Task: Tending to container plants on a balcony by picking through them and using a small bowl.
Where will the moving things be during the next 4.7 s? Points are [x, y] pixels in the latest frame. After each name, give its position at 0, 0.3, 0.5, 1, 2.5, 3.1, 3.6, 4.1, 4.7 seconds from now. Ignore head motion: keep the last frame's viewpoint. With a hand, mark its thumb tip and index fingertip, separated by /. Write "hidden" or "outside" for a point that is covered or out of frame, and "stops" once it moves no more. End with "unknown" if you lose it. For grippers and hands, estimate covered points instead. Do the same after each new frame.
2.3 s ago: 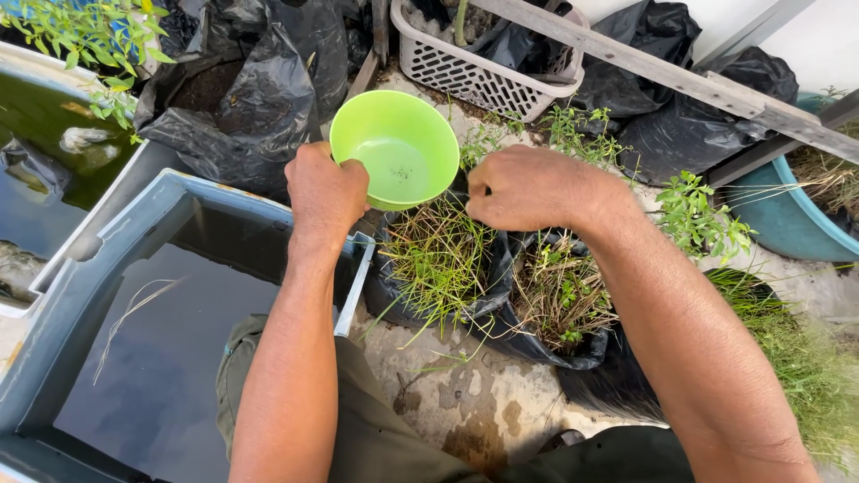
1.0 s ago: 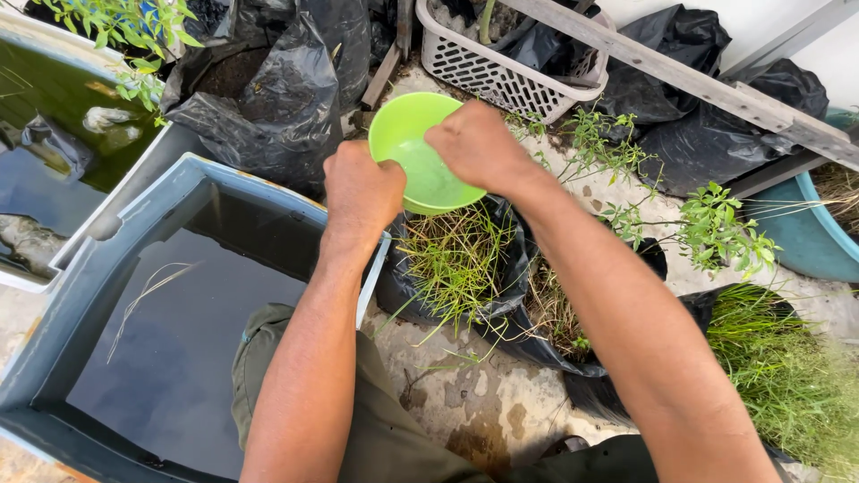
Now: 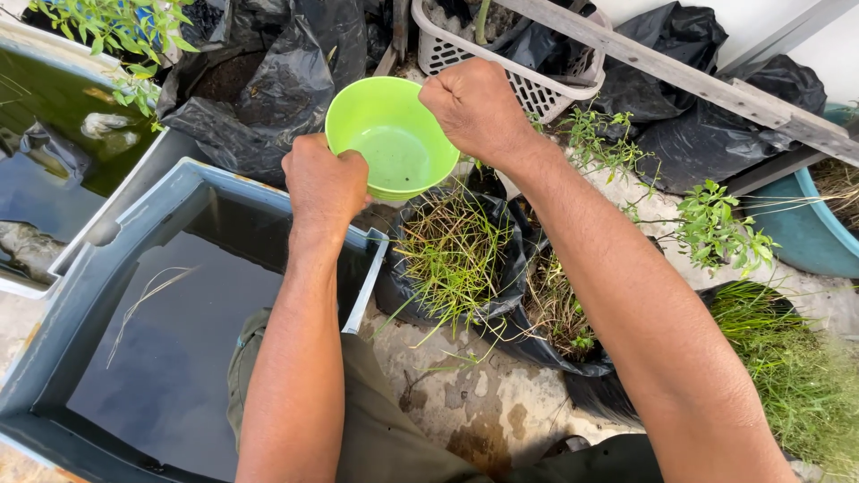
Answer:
lime green plastic bowl: [392, 138] [391, 138] [394, 138] [398, 142] [402, 143] [424, 158] [445, 157] [414, 149] [406, 144]
left hand: [347, 157]/[356, 151] [347, 158]/[355, 151] [347, 159]/[356, 148] [352, 160]/[359, 153] [354, 161]/[363, 156] [382, 166]/[383, 156] [392, 169]/[400, 171] [370, 164]/[377, 160] [359, 162]/[366, 160]
right hand: [432, 88]/[452, 114] [429, 105]/[454, 130] [471, 116]/[489, 145] [519, 158]/[551, 180] [486, 172]/[504, 211] [421, 159]/[433, 155] [402, 195]/[397, 197] [460, 129]/[479, 164] [534, 122]/[559, 151]

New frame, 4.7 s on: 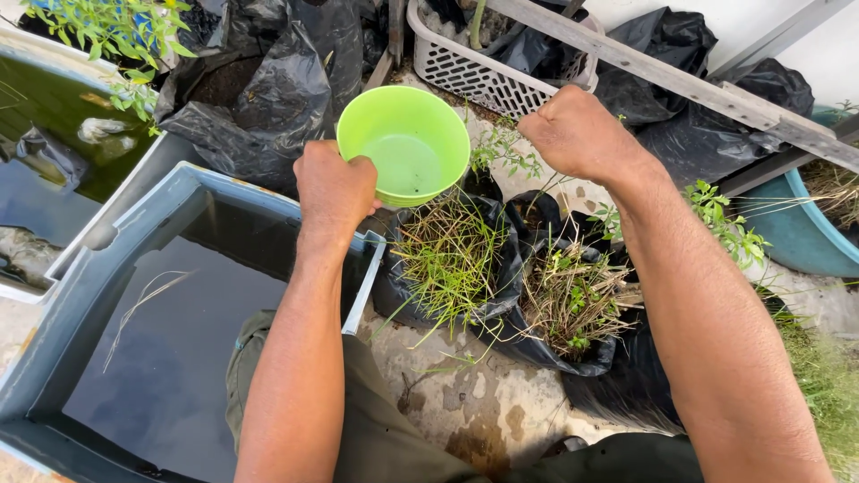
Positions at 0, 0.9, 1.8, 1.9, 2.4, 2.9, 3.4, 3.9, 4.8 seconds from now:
lime green plastic bowl: [403, 146] [393, 148] [410, 153] [411, 152] [415, 158] [420, 162] [420, 162] [416, 158] [450, 166]
left hand: [356, 163]/[363, 162] [347, 165]/[352, 164] [369, 167]/[373, 165] [368, 167]/[376, 162] [370, 171]/[374, 166] [374, 172]/[380, 169] [373, 174]/[379, 169] [371, 171]/[377, 164] [399, 175]/[407, 173]
right hand: [529, 124]/[553, 152] [443, 179]/[482, 211] [449, 141]/[481, 177] [445, 167]/[484, 200] [518, 179]/[536, 202] [485, 215]/[521, 236] [508, 128]/[533, 167] [510, 196]/[520, 197] [411, 175]/[409, 187]

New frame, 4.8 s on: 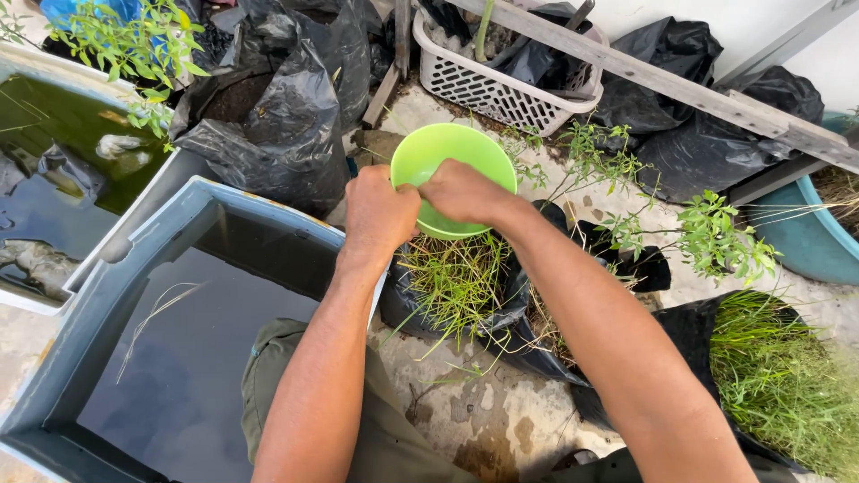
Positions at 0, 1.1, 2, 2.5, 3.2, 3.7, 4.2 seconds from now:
lime green plastic bowl: [454, 178] [424, 171] [433, 172] [432, 171] [500, 183] [657, 203] [734, 216]
left hand: [404, 188]/[412, 186] [382, 186]/[390, 178] [388, 186]/[397, 176] [388, 187]/[396, 177] [454, 188]/[459, 183] [608, 200]/[604, 206] [682, 198]/[662, 169]
right hand: [416, 187]/[414, 199] [462, 181]/[492, 205] [509, 159]/[518, 174] [502, 204]/[510, 186] [538, 178]/[536, 152] [721, 201]/[691, 172] [814, 218]/[763, 208]

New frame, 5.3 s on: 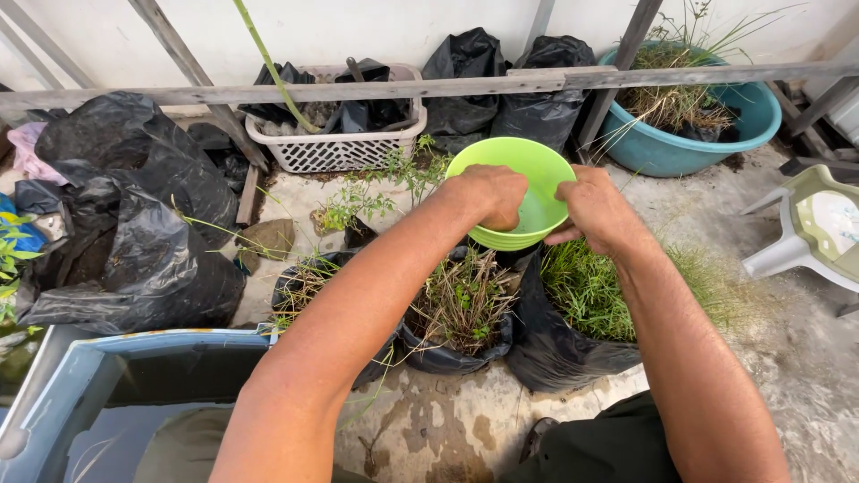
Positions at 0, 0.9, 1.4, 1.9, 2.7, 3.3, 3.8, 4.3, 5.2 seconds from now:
lime green plastic bowl: [513, 193] [516, 207] [520, 206] [516, 191] [581, 196] [606, 194] [611, 197] [609, 196] [617, 193]
left hand: [503, 222]/[504, 212] [523, 222]/[523, 223] [512, 231]/[504, 228] [507, 222]/[501, 217] [538, 168]/[521, 189] [459, 224]/[447, 236] [527, 238]/[508, 252] [466, 200]/[453, 221] [505, 194]/[492, 219]
right hand: [559, 191]/[546, 182] [565, 205]/[551, 178] [569, 207]/[560, 180] [568, 191]/[558, 164] [631, 199]/[634, 176] [659, 204]/[654, 181] [662, 207]/[658, 183] [660, 206]/[652, 182] [669, 205]/[663, 181]

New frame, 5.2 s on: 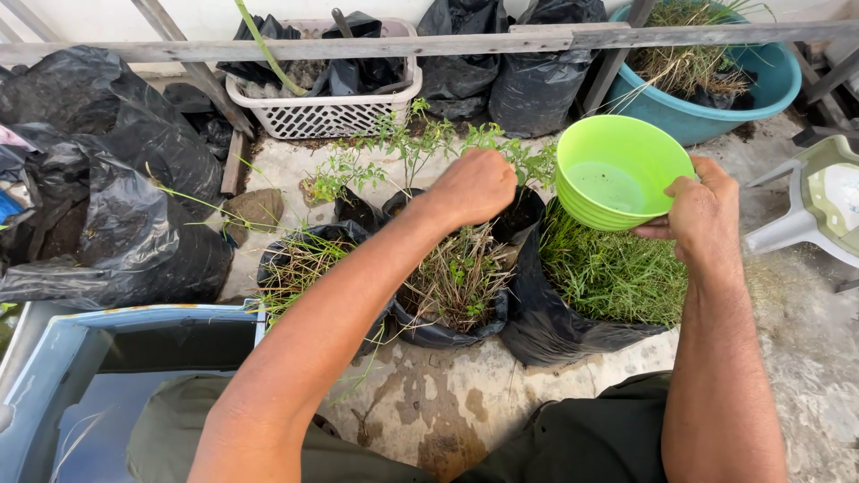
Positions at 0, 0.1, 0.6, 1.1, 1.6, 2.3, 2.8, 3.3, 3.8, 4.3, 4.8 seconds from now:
lime green plastic bowl: [624, 173] [623, 172] [617, 173] [610, 178] [577, 189] [544, 201] [634, 185] [630, 180] [627, 179] stops
left hand: [507, 176]/[494, 202] [490, 167]/[478, 194] [429, 198]/[420, 210] [481, 233]/[458, 244] [537, 203]/[531, 192] [577, 239]/[576, 243] [555, 155]/[527, 174] [456, 204]/[440, 215] [498, 252]/[481, 259] [535, 235]/[512, 254] [522, 178]/[511, 196]
right hand: [679, 185]/[673, 159] [677, 184]/[671, 158] [670, 184]/[664, 157] [666, 187]/[658, 160] [625, 201]/[623, 167] [606, 206]/[592, 181] [691, 195]/[685, 174] [686, 190]/[678, 170] [681, 191]/[673, 169] stops

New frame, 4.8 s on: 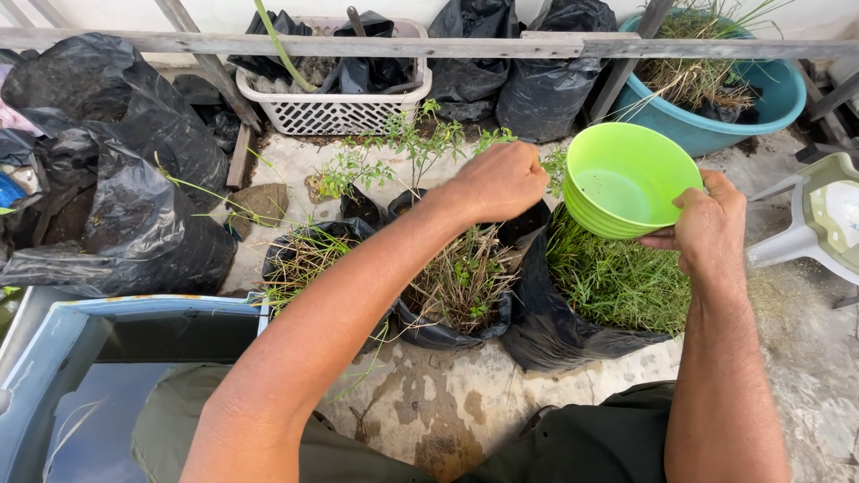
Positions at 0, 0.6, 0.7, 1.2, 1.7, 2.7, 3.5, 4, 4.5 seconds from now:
lime green plastic bowl: [632, 180] [619, 180] [610, 182] [564, 201] [554, 208] [595, 207] [613, 197] [607, 195] [586, 202]
left hand: [532, 179]/[520, 196] [457, 189]/[451, 193] [479, 178]/[471, 187] [545, 214]/[541, 212] [584, 247]/[584, 248] [473, 177]/[460, 191] [516, 160]/[511, 181] [456, 178]/[445, 188] [494, 230]/[477, 250]
right hand: [686, 195]/[679, 174] [674, 193]/[667, 167] [666, 194]/[660, 167] [620, 210]/[610, 183] [614, 212]/[599, 192] [655, 208]/[642, 189] [670, 205]/[658, 184] [663, 202]/[649, 182] [644, 206]/[634, 188]

